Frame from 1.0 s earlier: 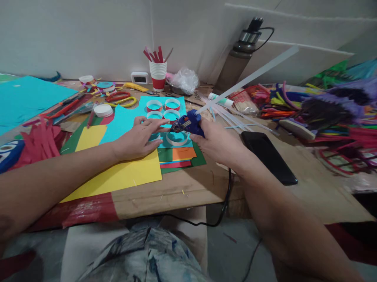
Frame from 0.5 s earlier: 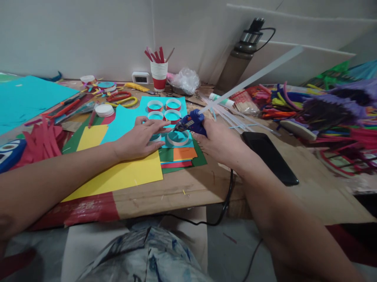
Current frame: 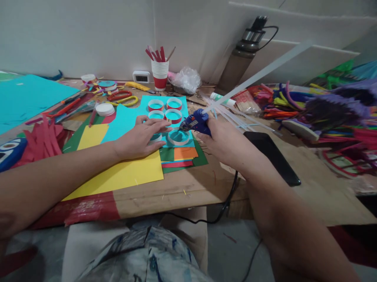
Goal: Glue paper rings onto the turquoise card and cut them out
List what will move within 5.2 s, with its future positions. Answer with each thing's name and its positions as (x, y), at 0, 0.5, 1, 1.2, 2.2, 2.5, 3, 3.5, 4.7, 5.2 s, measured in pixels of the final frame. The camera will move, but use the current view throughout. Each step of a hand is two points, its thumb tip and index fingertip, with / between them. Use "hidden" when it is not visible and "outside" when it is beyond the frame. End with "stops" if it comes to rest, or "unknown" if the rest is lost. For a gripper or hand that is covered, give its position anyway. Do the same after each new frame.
left hand: (165, 142)/(172, 125) (166, 142)/(174, 136) (166, 142)/(172, 138) (166, 142)/(171, 139) (165, 143)/(170, 138) stops

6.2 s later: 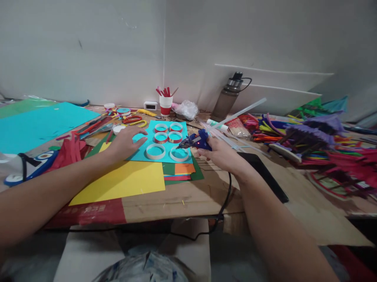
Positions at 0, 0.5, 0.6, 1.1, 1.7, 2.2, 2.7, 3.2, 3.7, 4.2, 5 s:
blue hot glue gun: (198, 140) (197, 141) (197, 141) (197, 142) (198, 140) (196, 140) (199, 139) (196, 142) (196, 143) (191, 134) (192, 134)
turquoise card with paper rings: (153, 140) (153, 140) (153, 140) (153, 140) (153, 140) (152, 142) (157, 147) stops
left hand: (148, 138)/(148, 136) (152, 146)/(153, 142) (152, 148)/(155, 142) (154, 156)/(159, 146) (146, 139)/(146, 133) (139, 142)/(131, 134) (144, 143)/(140, 137) (144, 131)/(144, 125) (158, 139)/(158, 138) (150, 134)/(151, 136) (151, 136)/(151, 138)
right hand: (198, 148)/(193, 142) (195, 149)/(193, 146) (196, 150)/(194, 147) (195, 151)/(196, 148) (196, 148)/(195, 146) (194, 149)/(194, 149) (197, 150)/(197, 149) (197, 152)/(197, 153) (195, 154)/(197, 153) (190, 142)/(190, 142) (190, 143)/(192, 145)

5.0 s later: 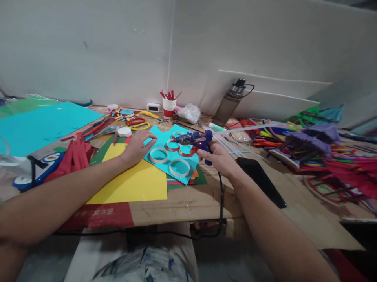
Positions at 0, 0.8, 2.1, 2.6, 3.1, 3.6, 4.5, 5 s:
blue hot glue gun: (198, 139) (206, 142) (203, 152) (200, 154) (199, 156) (197, 156) (202, 156) (204, 153)
left hand: (156, 140)/(156, 141) (170, 152)/(170, 151) (181, 176)/(181, 152) (180, 176)/(181, 151) (179, 174)/(181, 152) (180, 176)/(181, 152) (180, 174)/(180, 152) (164, 151)/(163, 144)
right hand: (196, 149)/(197, 150) (204, 151)/(201, 146) (203, 160)/(208, 164) (201, 161)/(204, 163) (203, 164)/(207, 166) (200, 165)/(204, 167) (204, 163)/(203, 163) (203, 160)/(204, 162)

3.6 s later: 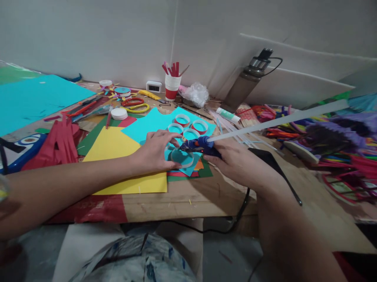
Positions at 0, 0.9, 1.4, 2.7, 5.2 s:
blue hot glue gun: (202, 145) (208, 144) (210, 142) (206, 137) (212, 127)
turquoise card with paper rings: (165, 137) (165, 137) (165, 137) (162, 134) (161, 144)
left hand: (180, 166)/(183, 139) (181, 164)/(182, 139) (163, 137)/(162, 129) (148, 120)/(147, 118) (134, 115)/(131, 118)
right hand: (205, 155)/(210, 158) (211, 153)/(209, 153) (209, 150)/(209, 151) (205, 149)/(199, 143) (210, 138)/(204, 129)

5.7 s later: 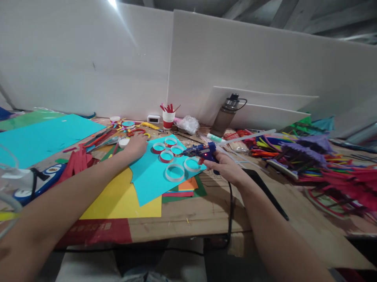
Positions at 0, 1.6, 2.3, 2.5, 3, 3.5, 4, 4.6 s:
blue hot glue gun: (204, 151) (204, 149) (212, 143) (212, 142) (212, 142) (210, 145) (208, 147) (205, 149)
turquoise card with paper rings: (163, 168) (166, 166) (166, 167) (166, 167) (166, 170) (164, 177) stops
left hand: (147, 142)/(148, 141) (150, 145)/(147, 141) (154, 147)/(148, 144) (154, 147)/(148, 144) (148, 146)/(142, 145) (137, 157)/(122, 157) (180, 152)/(184, 138) (185, 158)/(188, 141)
right hand: (203, 160)/(200, 158) (202, 158)/(201, 155) (207, 151)/(205, 151) (207, 151)/(205, 152) (208, 151)/(207, 152) (206, 153)/(206, 153) (203, 154)/(204, 149) (203, 156)/(204, 150)

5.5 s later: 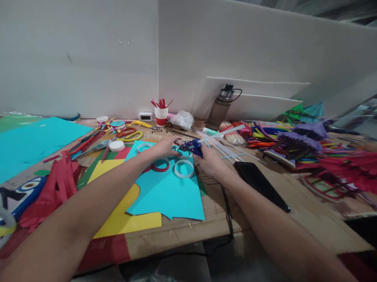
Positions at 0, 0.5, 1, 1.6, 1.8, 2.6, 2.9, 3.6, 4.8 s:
blue hot glue gun: (193, 146) (196, 145) (193, 146) (193, 147) (193, 147) (209, 138) (210, 139) (207, 143) (201, 147)
left hand: (180, 156)/(183, 139) (180, 156)/(182, 138) (179, 156)/(182, 138) (181, 156)/(182, 139) (181, 156)/(182, 139) (178, 159)/(179, 153) (161, 139)/(160, 136) (156, 147)/(151, 149) (169, 152)/(167, 148)
right hand: (194, 153)/(192, 148) (196, 153)/(196, 146) (194, 153)/(193, 147) (195, 153)/(195, 148) (194, 153)/(194, 148) (205, 147)/(205, 144) (206, 149)/(205, 150) (204, 153)/(204, 153) (200, 155)/(200, 153)

